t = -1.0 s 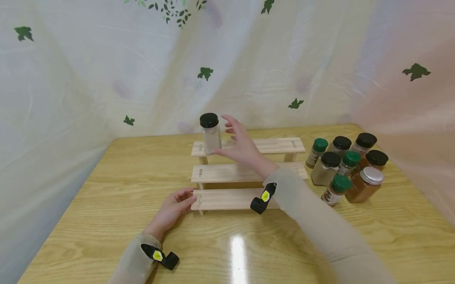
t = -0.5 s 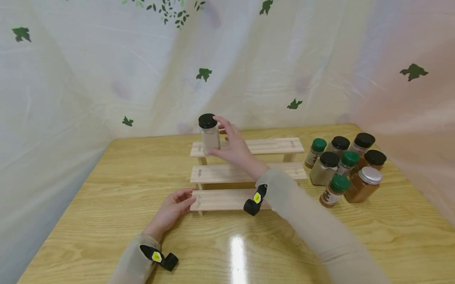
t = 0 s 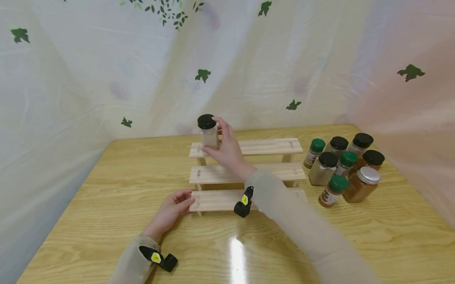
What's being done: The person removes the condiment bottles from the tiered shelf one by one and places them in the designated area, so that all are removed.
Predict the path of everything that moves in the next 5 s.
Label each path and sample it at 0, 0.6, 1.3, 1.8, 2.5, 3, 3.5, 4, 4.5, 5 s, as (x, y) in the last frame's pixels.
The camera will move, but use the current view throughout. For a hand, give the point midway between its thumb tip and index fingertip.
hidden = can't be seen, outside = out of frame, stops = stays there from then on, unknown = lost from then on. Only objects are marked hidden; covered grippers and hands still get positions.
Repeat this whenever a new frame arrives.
black-lidded jar of pale powder: (209, 135) (207, 136) (217, 142) (239, 155) (270, 161) (290, 169) (332, 170) (400, 167) (412, 177) (391, 186)
right hand: (208, 132) (207, 136) (216, 143) (239, 157) (271, 163) (289, 170) (335, 175) (399, 168) (412, 176) (394, 179)

